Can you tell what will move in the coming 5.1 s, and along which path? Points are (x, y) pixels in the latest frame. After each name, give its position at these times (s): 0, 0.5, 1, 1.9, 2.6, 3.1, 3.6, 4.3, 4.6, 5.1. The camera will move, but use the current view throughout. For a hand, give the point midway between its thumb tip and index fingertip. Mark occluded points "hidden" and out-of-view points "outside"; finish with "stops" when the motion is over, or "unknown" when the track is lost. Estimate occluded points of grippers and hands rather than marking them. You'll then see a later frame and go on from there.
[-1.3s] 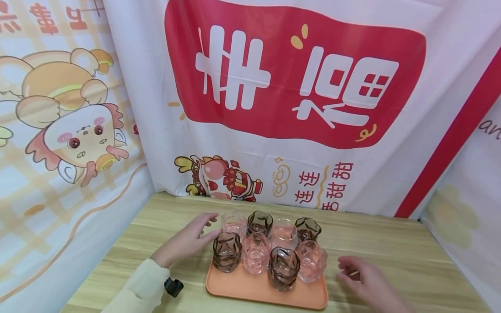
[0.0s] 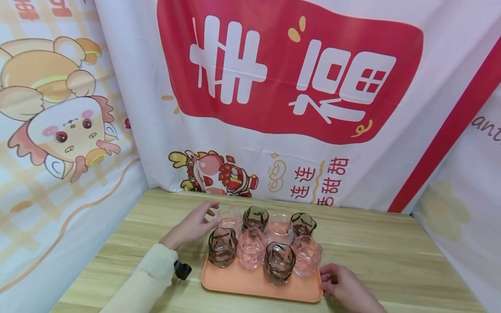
clear glass cup: (229, 220) (230, 221) (232, 220) (231, 218) (208, 200) stops
left hand: (218, 210) (225, 214) (230, 213) (229, 210) (206, 193) (208, 192) (208, 193) (205, 207) (210, 235) (220, 241)

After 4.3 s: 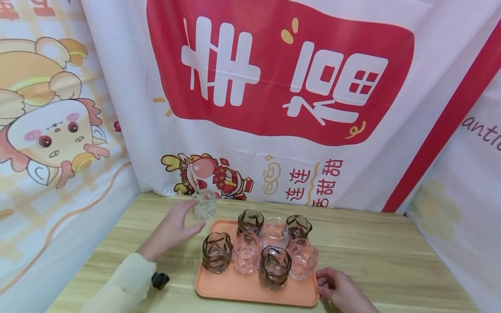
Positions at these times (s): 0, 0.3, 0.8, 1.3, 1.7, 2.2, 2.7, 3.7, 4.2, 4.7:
smoky dark glass cup: (217, 251) (217, 251) (217, 252) (217, 252) (214, 248) (186, 228) (175, 211) (180, 203) stops
left hand: (199, 211) (204, 240) (215, 246) (216, 244) (212, 241) (182, 222) (170, 204) (173, 196) (174, 196) (195, 188)

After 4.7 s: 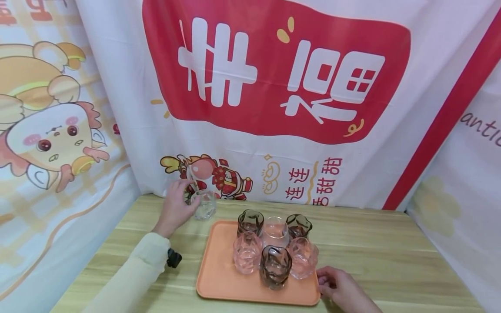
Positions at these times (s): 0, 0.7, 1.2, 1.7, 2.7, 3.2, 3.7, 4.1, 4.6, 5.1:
smoky dark glass cup: (250, 222) (250, 222) (250, 221) (250, 221) (245, 221) (242, 222) (233, 222) (211, 226) (190, 231) (196, 227)
left hand: (194, 189) (243, 213) (248, 216) (248, 216) (243, 217) (241, 219) (231, 217) (209, 219) (188, 225) (193, 220)

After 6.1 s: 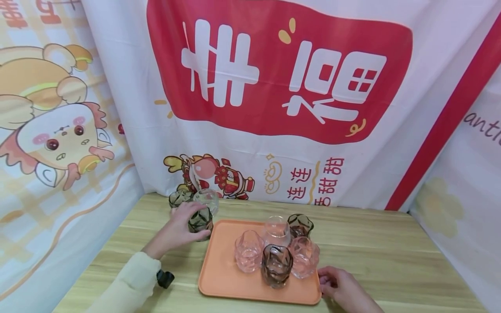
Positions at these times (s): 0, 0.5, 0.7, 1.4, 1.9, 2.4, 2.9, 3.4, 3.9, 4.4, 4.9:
pink glass cup: (249, 250) (249, 250) (249, 250) (247, 249) (234, 245) (194, 237) (167, 231) (175, 224) stops
left hand: (206, 218) (238, 234) (245, 240) (248, 242) (233, 237) (192, 233) (164, 224) (171, 215) (171, 215) (184, 207) (233, 211)

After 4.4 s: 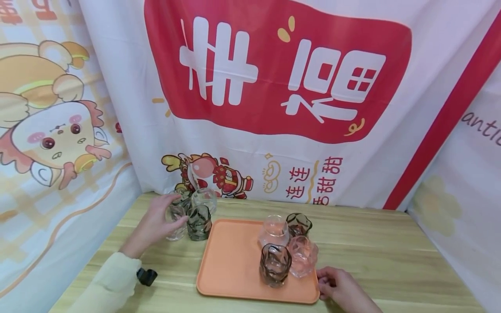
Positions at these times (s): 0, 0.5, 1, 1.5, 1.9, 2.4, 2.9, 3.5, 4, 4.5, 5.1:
clear glass cup: (274, 230) (274, 230) (274, 230) (275, 229) (274, 229) (257, 224) (222, 234) (191, 237) (190, 241) (190, 244) (189, 245)
left hand: (182, 206) (231, 210) (264, 222) (275, 225) (273, 223) (256, 215) (221, 223) (189, 227) (187, 232) stops

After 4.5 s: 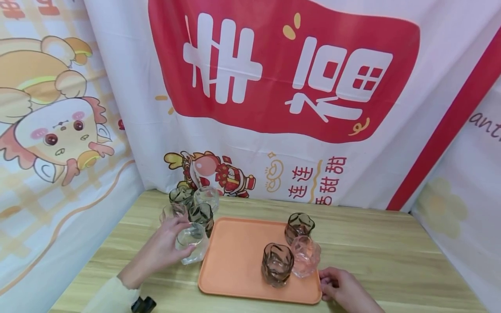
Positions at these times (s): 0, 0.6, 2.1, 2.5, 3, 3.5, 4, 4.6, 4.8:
smoky dark glass cup: (277, 263) (277, 263) (278, 264) (277, 264) (269, 261) (247, 249) (209, 234) (151, 222) (145, 224)
left hand: (190, 235) (191, 233) (277, 256) (278, 257) (268, 254) (247, 243) (208, 229) (153, 215) (145, 217)

